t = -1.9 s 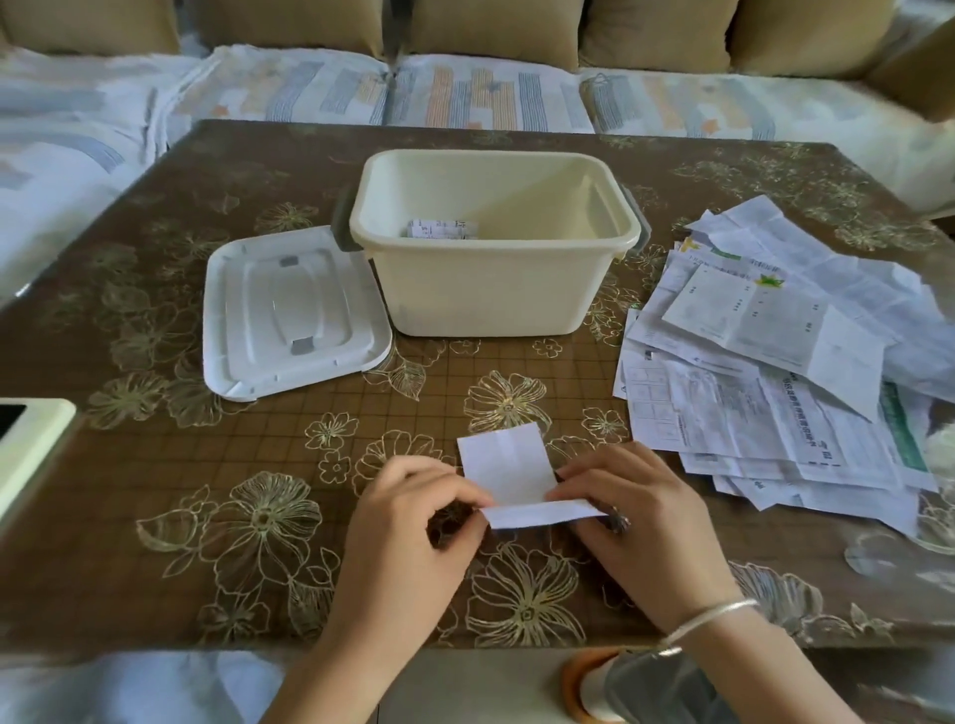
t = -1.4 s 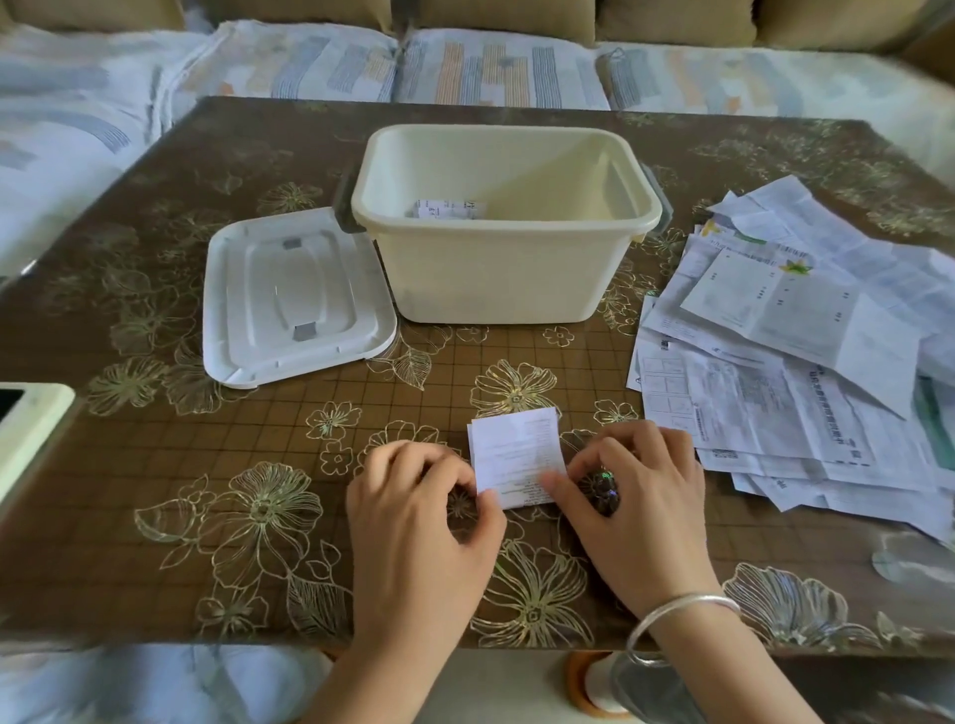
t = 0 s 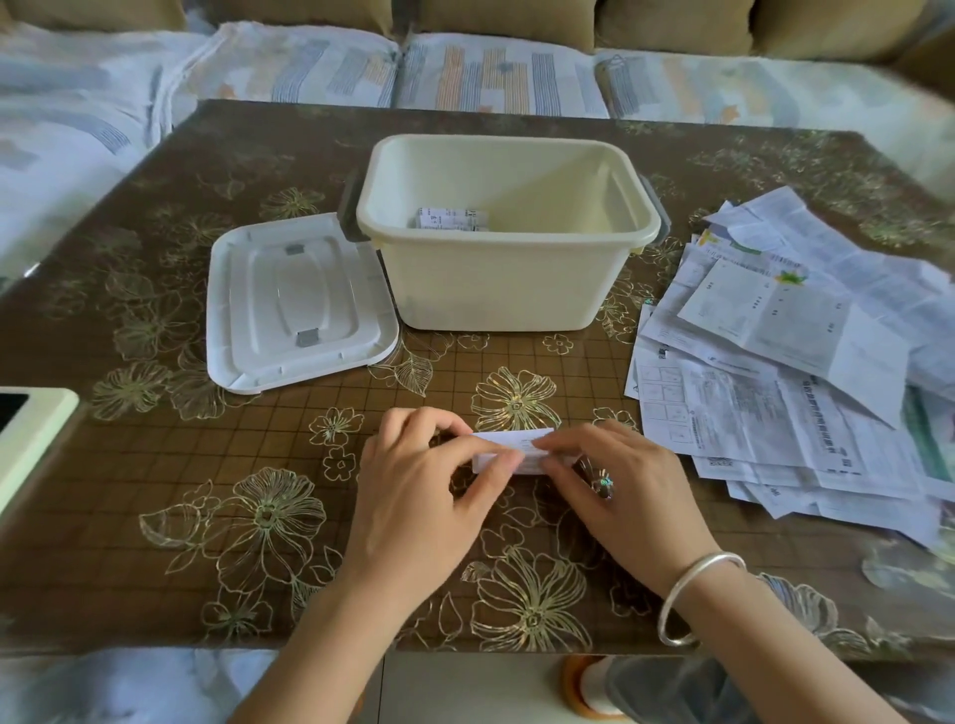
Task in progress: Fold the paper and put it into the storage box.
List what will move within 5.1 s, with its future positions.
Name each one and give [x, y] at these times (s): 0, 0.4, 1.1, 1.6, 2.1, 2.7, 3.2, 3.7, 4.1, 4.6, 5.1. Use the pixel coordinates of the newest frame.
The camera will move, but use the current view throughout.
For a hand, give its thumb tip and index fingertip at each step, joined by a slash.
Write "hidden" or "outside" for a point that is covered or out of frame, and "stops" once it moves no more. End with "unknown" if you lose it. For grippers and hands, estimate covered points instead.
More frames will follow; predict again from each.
narrow printed paper leaflet: [515, 451] [514, 448] [521, 449] [515, 448] [513, 454] [484, 174] [455, 239] [459, 224] [452, 223] [452, 233] [421, 256]
left hand: [508, 447]/[499, 447] [492, 430]/[483, 436] [490, 450]/[489, 442] [500, 464]/[498, 432] [499, 435]/[487, 417] [396, 160]/[406, 165] [370, 148]/[386, 143] [367, 159]/[384, 154] stops
right hand: [546, 458]/[538, 443] [522, 439]/[521, 425] [538, 453]/[515, 434] [506, 454]/[522, 423] [497, 457]/[511, 427] [451, 175]/[470, 176] [453, 236]/[456, 232] [447, 228]/[457, 216] [439, 221]/[449, 210] [445, 226]/[452, 215] [417, 253]/[429, 248]

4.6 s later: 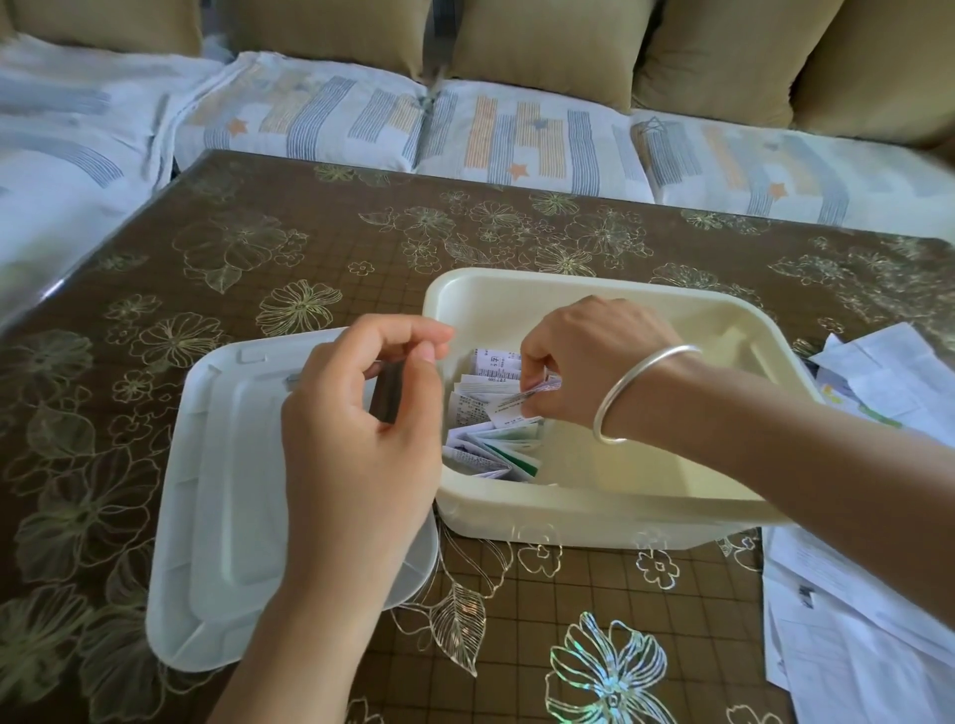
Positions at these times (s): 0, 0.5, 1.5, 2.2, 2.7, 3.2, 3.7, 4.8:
narrow printed paper leaflet: [521, 403] [475, 433] [488, 426] hidden hidden hidden hidden hidden
left hand: [419, 343]/[451, 330] [421, 345]/[449, 332] [413, 340]/[449, 333] outside outside outside outside outside
right hand: [510, 390]/[523, 380] [470, 429]/[486, 419] [541, 415]/[534, 416] outside outside outside outside outside

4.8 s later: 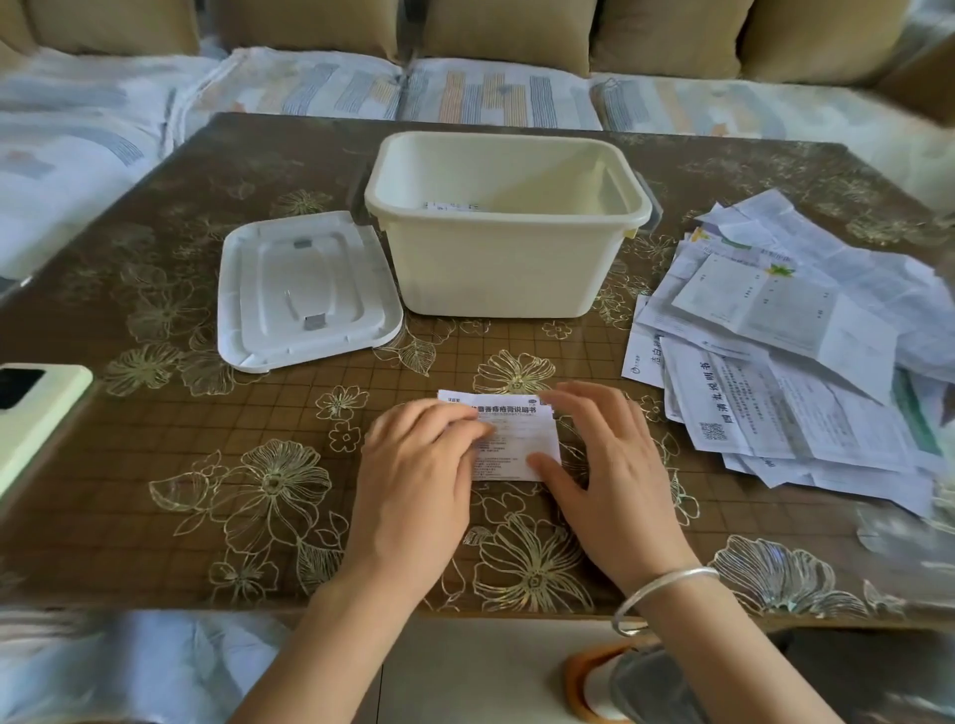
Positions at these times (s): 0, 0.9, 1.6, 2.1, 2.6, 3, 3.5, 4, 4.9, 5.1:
white creased leaflet with bold heading: [503, 436] [499, 409] [503, 410] [487, 409] [470, 403] [456, 407] [464, 408] [465, 232] [504, 202] [506, 205]
left hand: [462, 456]/[480, 426] [484, 407]/[457, 355] [472, 412]/[471, 393] [498, 422]/[494, 393] [497, 427]/[479, 395] [470, 431]/[465, 382] [451, 415]/[456, 404] [460, 244]/[456, 247] [438, 211]/[453, 220] [441, 210]/[452, 217]
right hand: [533, 454]/[542, 395] [515, 386]/[520, 382] [494, 409]/[514, 377] [488, 414]/[538, 390] [520, 404]/[486, 397] [511, 437]/[466, 421] [468, 435]/[466, 412] [481, 232]/[481, 240] [505, 200]/[513, 198] [509, 202]/[514, 201]

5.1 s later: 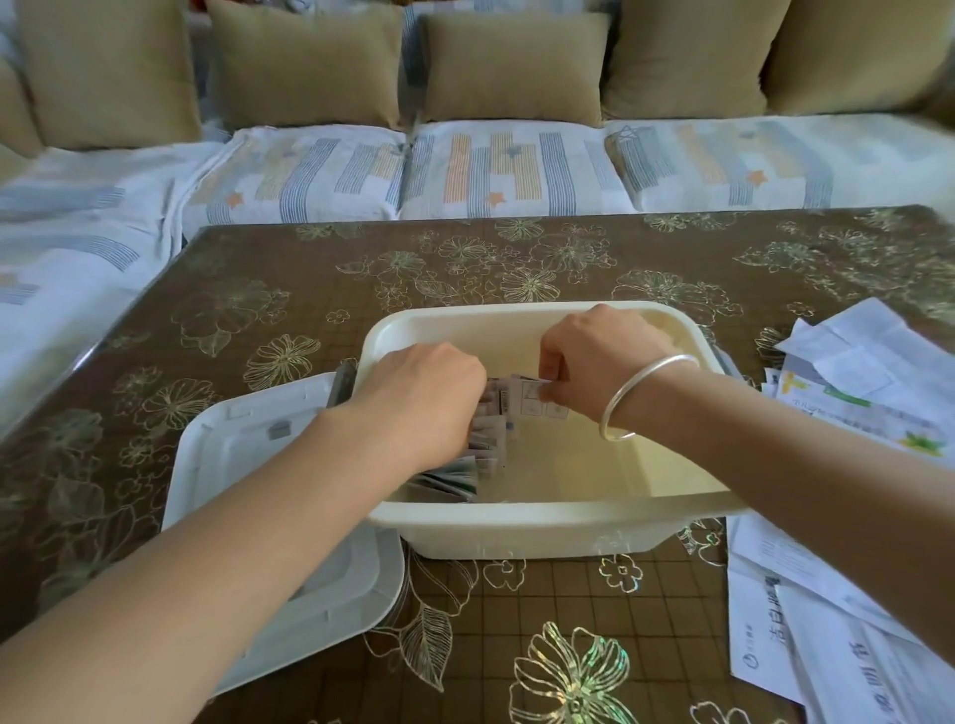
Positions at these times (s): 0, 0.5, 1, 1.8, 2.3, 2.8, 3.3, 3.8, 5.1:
white creased leaflet with bold heading: [537, 399] [487, 415] [457, 410] hidden hidden hidden hidden hidden hidden
left hand: [450, 398]/[464, 397] [452, 404]/[466, 412] [435, 383]/[445, 386] outside outside/[527, 722] outside outside outside outside
right hand: [539, 378]/[545, 372] [480, 403]/[502, 409] [487, 369]/[465, 367] outside/[860, 709] outside [677, 720]/[678, 705] outside outside outside

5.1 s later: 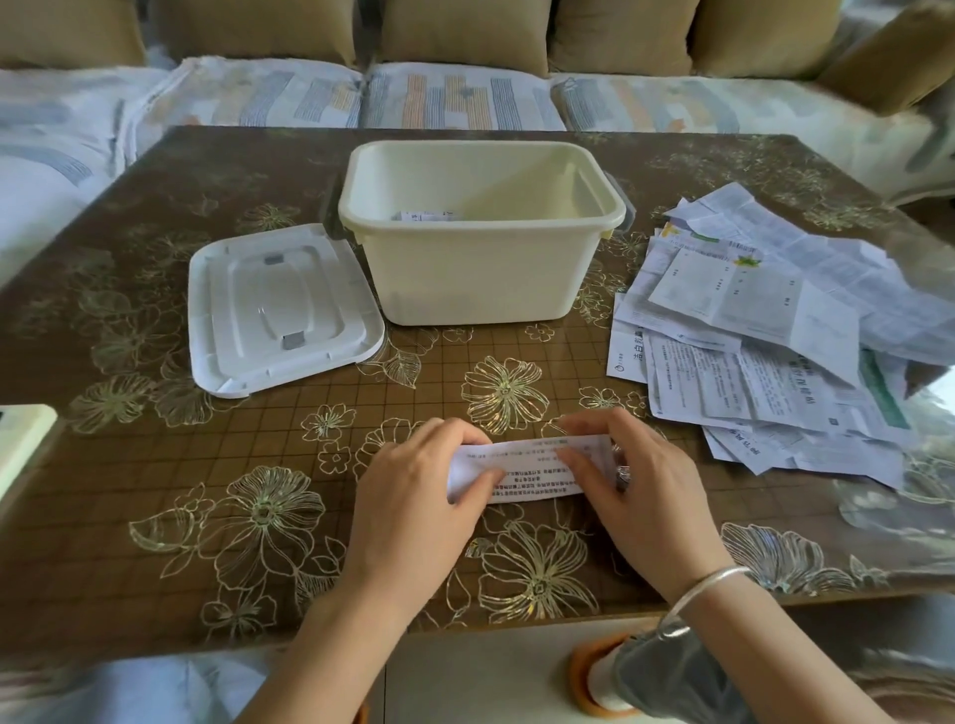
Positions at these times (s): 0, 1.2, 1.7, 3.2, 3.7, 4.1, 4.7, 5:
wide white leaflet with printed text: [531, 467] [531, 469] [528, 460] [485, 286] [459, 210] [471, 206] [464, 208] [458, 216]
left hand: [502, 468]/[490, 452] [526, 482]/[515, 452] [536, 481]/[521, 440] [392, 246]/[408, 246] [373, 166]/[426, 181] [424, 206]/[450, 220] [430, 219]/[419, 236] [425, 221]/[397, 223]
right hand: [560, 451]/[562, 426] [544, 475]/[560, 429] [569, 413]/[548, 431] [501, 283]/[501, 281] [457, 196]/[454, 194] [471, 192]/[467, 190] [465, 196]/[464, 194] [459, 203]/[456, 200]

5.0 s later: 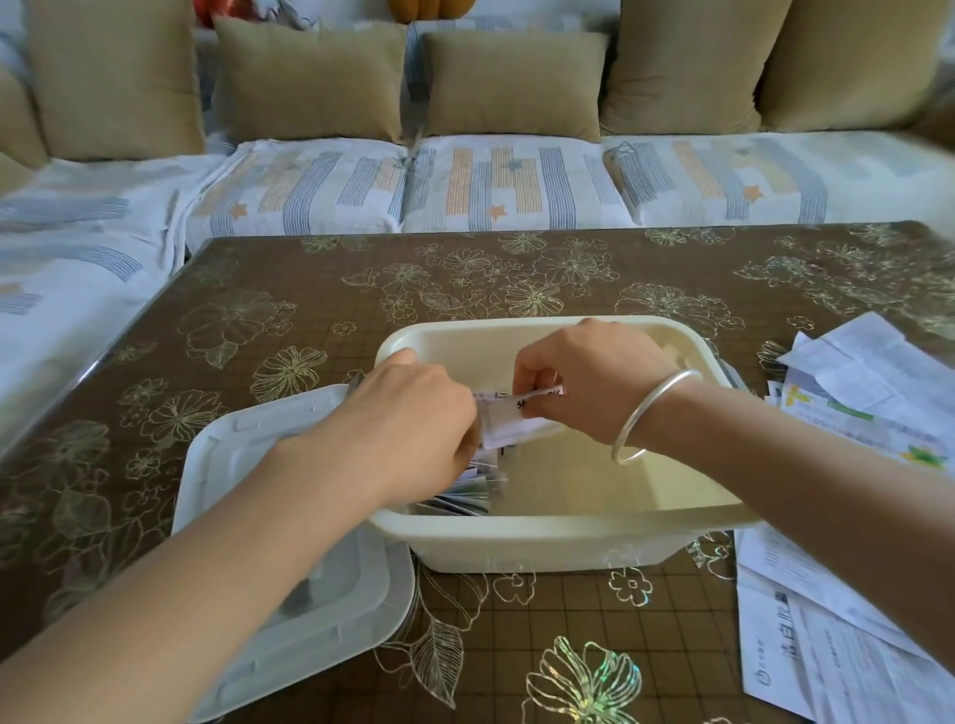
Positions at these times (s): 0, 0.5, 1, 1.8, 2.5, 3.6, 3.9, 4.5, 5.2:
wide white leaflet with printed text: [516, 417] [484, 428] [448, 437] hidden hidden hidden hidden hidden hidden
left hand: [472, 426]/[435, 442] [441, 422]/[446, 443] [398, 379]/[458, 409] outside outside outside outside outside outside
right hand: [518, 398]/[514, 392] [479, 420]/[490, 402] [455, 430]/[448, 431] outside/[885, 699] outside outside outside outside outside

